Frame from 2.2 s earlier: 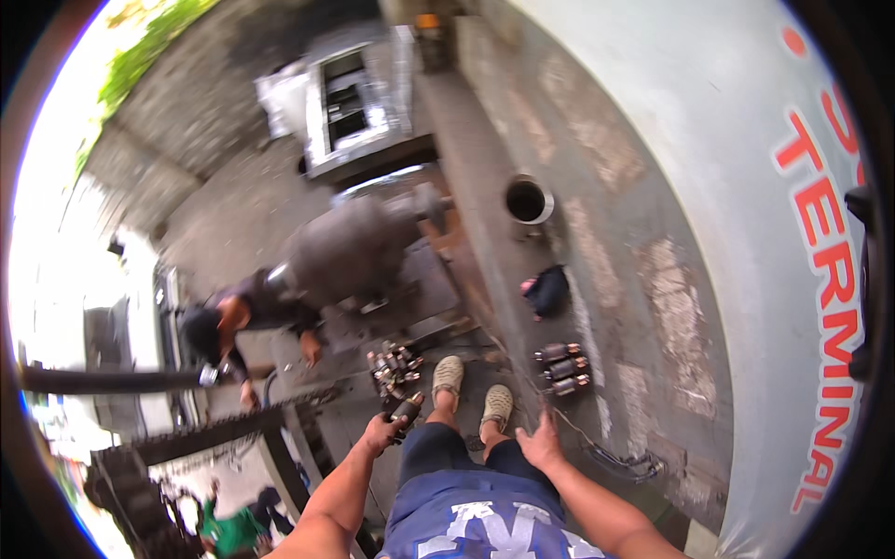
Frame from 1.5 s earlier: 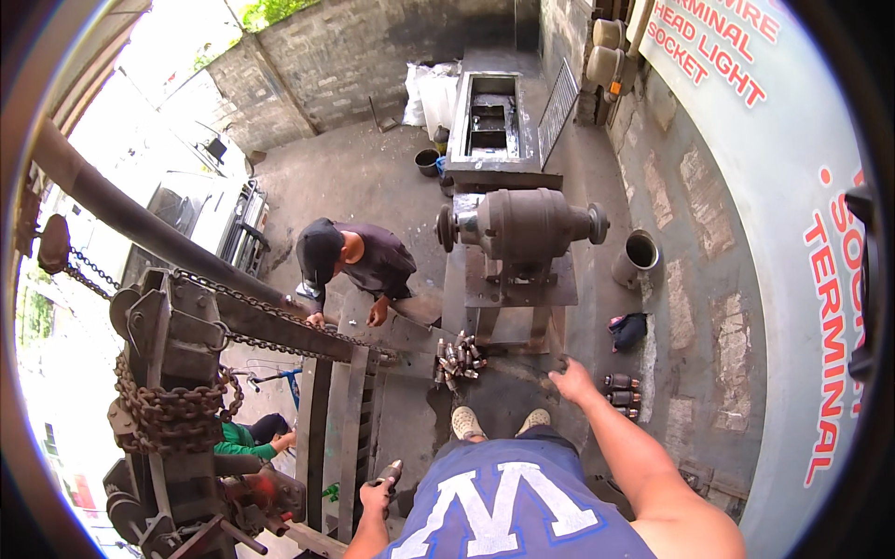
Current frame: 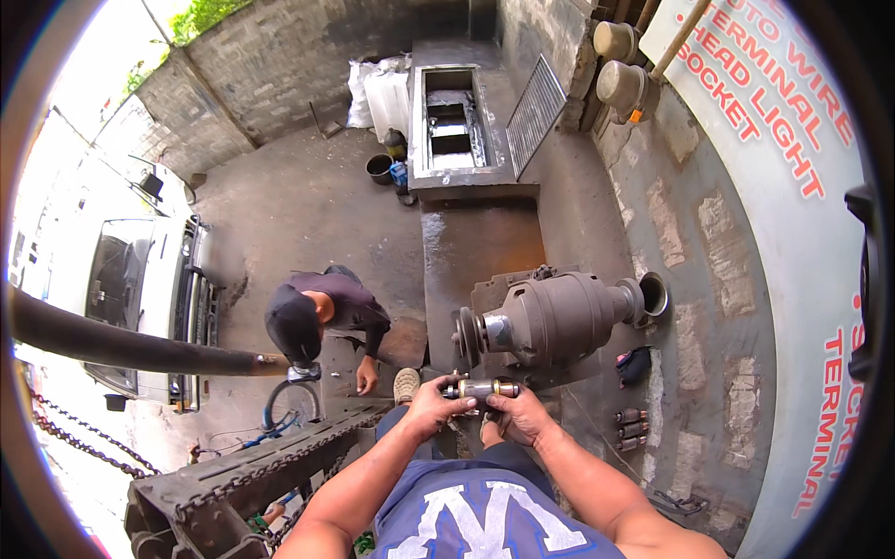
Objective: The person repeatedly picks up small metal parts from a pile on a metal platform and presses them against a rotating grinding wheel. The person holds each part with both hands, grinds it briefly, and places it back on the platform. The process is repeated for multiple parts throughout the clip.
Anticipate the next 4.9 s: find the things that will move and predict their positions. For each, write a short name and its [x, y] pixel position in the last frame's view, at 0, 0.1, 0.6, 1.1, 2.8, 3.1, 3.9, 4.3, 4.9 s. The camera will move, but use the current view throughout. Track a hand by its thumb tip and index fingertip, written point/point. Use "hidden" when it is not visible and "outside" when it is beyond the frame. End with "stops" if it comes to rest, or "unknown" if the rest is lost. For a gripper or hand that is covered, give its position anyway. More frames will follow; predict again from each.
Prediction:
left hand: [475, 403]/[467, 382] [479, 395]/[468, 378] [481, 382]/[470, 374] [475, 388]/[471, 383] [479, 386]/[471, 382] [467, 390]/[460, 384] [467, 397]/[453, 372] [470, 392]/[458, 378] [476, 391]/[470, 381]
right hand: [488, 398]/[481, 386] [490, 391]/[484, 382] [490, 377]/[485, 373] [489, 384]/[485, 368] [489, 378]/[484, 373] [479, 383]/[474, 378] [479, 384]/[473, 379] [485, 380]/[480, 378] [492, 384]/[488, 373]

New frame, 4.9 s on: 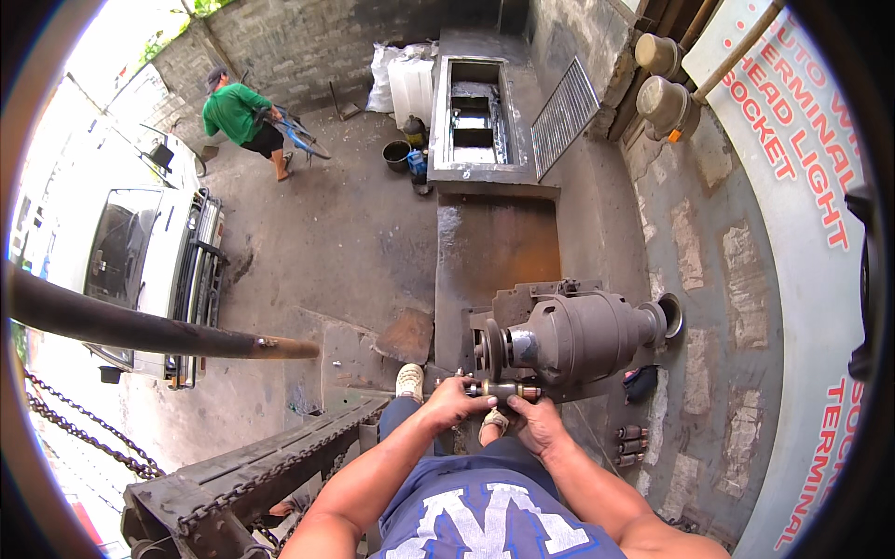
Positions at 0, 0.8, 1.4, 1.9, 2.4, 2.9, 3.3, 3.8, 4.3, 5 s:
cylindrical metal bushing pin: [502, 390] [491, 391] [501, 391] [502, 389] [488, 388] [498, 392] [501, 396] [497, 383] [513, 376] [505, 384]
left hand: [490, 402]/[483, 391] [484, 409]/[473, 379] [488, 406]/[479, 384] [490, 403]/[481, 391] [484, 400]/[474, 394] [496, 409]/[485, 393] [495, 416]/[485, 394] [498, 387]/[486, 390] [509, 387]/[500, 385] [499, 394]/[489, 392]
right hand: [508, 397]/[505, 386] [499, 397]/[494, 388] [505, 394]/[501, 388] [505, 397]/[502, 384] [497, 396]/[492, 385] [509, 397]/[495, 390] [509, 412]/[504, 398] [509, 386]/[503, 377] stops

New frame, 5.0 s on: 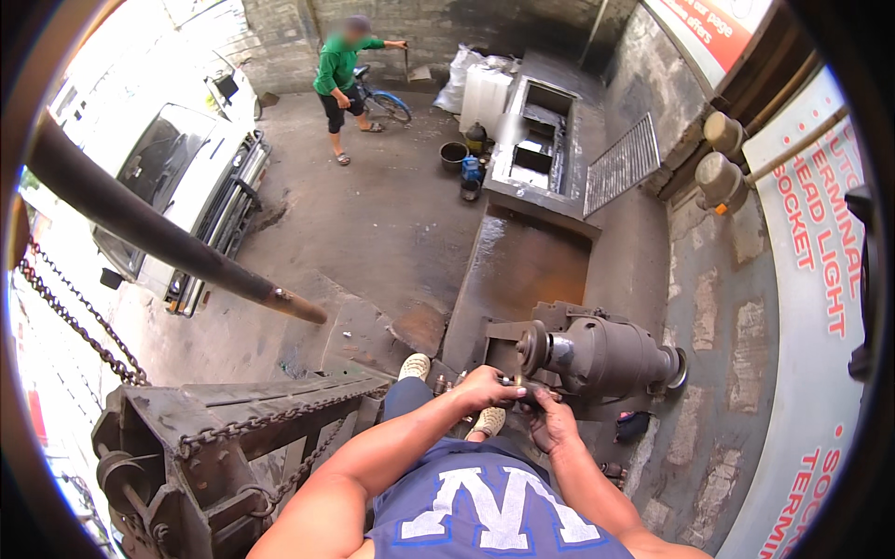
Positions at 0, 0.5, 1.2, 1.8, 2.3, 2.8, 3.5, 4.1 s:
left hand: [520, 394]/[509, 391] [523, 392]/[512, 385] [526, 390]/[518, 377] [521, 394]/[508, 389] [526, 394]/[520, 372] [529, 386]/[515, 383] [521, 403]/[507, 376] [521, 399]/[511, 386]

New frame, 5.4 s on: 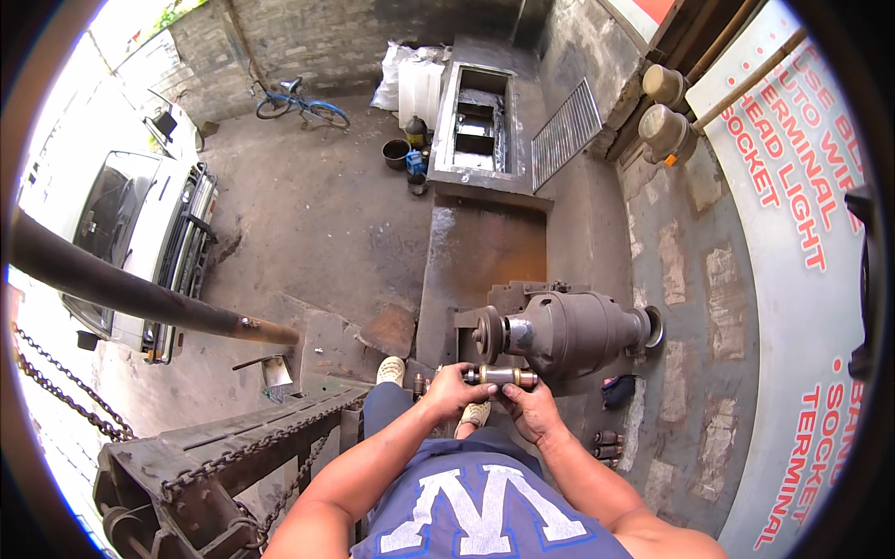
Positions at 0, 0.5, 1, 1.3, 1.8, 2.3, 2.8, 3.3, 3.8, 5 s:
cylindrical metal bushing pin: [501, 376] [492, 375] [489, 379] [489, 377] [486, 376] [490, 374] [491, 396] [524, 420] [518, 449] [451, 410]
left hand: [494, 392]/[480, 376] [487, 378]/[480, 383] [473, 367]/[467, 391] [477, 371]/[475, 390] [477, 387]/[472, 382] [481, 384]/[474, 375] [483, 421]/[468, 375] [506, 442]/[501, 402] [508, 467]/[492, 433] [361, 455]/[330, 448]
right hand: [504, 385]/[504, 374] [498, 383]/[494, 374] [493, 377]/[489, 373] [498, 372]/[493, 372] [494, 382]/[494, 373] [490, 385]/[491, 373] [504, 409]/[507, 381] [530, 437]/[534, 394] [519, 468]/[523, 421] [453, 424]/[465, 412]

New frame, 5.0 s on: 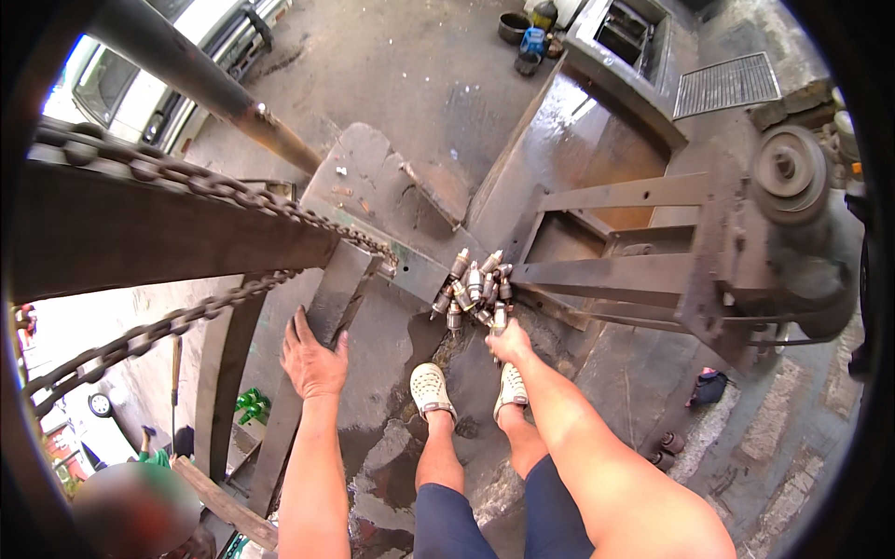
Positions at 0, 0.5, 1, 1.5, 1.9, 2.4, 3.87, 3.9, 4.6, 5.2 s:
cylindrical metal bushing pin: [673, 443] [673, 443] [673, 443] [673, 443] [655, 439] [668, 426] [740, 256] [739, 256] [728, 265] [737, 273]
left hand: [340, 339]/[294, 309] [332, 345]/[292, 310] [336, 348]/[291, 309] [348, 485]/[323, 429] [339, 464]/[308, 415] [520, 476]/[490, 425] [709, 281]/[663, 238] [708, 279]/[663, 237] [694, 288]/[656, 239] [719, 280]/[673, 253]
right hand: [490, 341]/[509, 329] [505, 325]/[521, 322] [535, 406]/[553, 384] [652, 461]/[661, 456] [650, 437]/[654, 427] [660, 438]/[664, 427] [735, 280]/[720, 264] [732, 280]/[718, 262] [724, 280]/[715, 267] [733, 277]/[713, 274]

